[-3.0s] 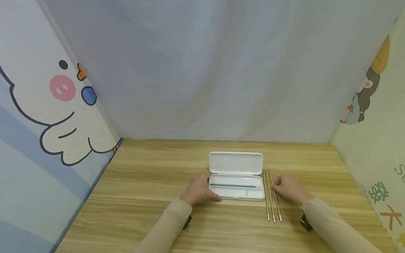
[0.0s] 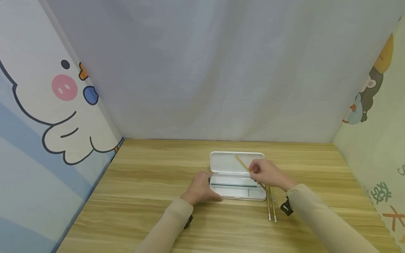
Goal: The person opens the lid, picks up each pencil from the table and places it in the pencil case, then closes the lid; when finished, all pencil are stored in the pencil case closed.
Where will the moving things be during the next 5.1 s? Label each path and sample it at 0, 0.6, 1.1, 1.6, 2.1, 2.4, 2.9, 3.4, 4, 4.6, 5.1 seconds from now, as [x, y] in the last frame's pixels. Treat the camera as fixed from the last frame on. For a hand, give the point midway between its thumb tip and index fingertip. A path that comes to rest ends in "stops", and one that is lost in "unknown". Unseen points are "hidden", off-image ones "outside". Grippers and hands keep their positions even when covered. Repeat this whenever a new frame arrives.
yellow pencil: [255, 177] [246, 178] [239, 180] [236, 182] stops
right hand: [246, 171] [236, 175] [230, 176] [228, 178] [227, 179] [227, 180] [228, 178] [235, 175] [253, 172] [264, 177] [264, 184]

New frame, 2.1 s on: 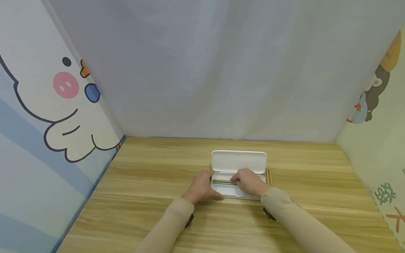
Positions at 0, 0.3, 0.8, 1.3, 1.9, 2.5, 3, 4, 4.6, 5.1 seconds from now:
yellow pencil: [271, 179] [271, 179] [271, 179] [271, 179] [271, 179] [271, 179] [271, 179] [282, 198] [284, 194] [277, 187]
right hand: [228, 178] [228, 179] [229, 177] [237, 174] [254, 171] [265, 176] [266, 183] [270, 183] [267, 176] [261, 175]

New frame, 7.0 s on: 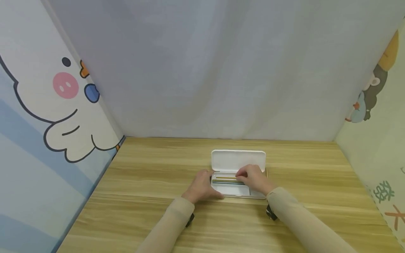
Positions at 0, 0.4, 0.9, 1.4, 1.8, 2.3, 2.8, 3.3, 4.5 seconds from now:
right hand: [232, 174] [229, 174] [227, 175] [228, 176] [229, 176] [229, 175] [234, 173] [248, 172] [264, 182]

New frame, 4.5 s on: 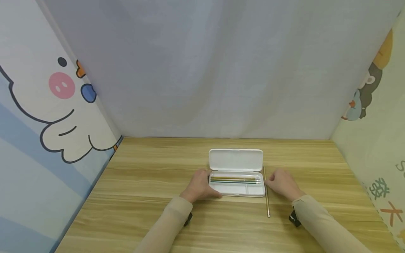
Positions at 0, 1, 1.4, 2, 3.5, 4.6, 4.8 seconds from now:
yellow pencil: [266, 192] [268, 190] [270, 183] [266, 175] [242, 172] [235, 174] [235, 175]
right hand: [261, 180] [262, 178] [263, 175] [259, 165] [234, 169] [226, 172] [226, 173]

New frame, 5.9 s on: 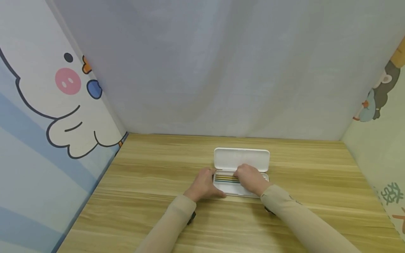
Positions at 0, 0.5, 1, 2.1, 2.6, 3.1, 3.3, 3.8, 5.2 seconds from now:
right hand: [232, 174] [233, 172] [242, 169] [262, 157] [265, 154] [265, 153] [262, 152] [259, 152] [257, 155]

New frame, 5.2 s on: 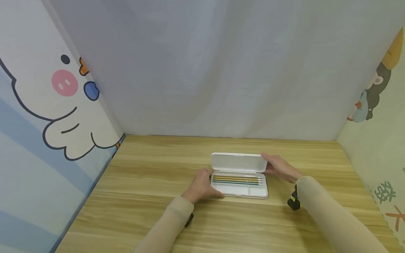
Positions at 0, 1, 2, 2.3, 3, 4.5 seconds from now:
left hand: [216, 181] [215, 180] [215, 176] [214, 173] [214, 177] [214, 178]
right hand: [254, 155] [255, 169] [255, 176] [255, 177] [254, 180] [249, 178]

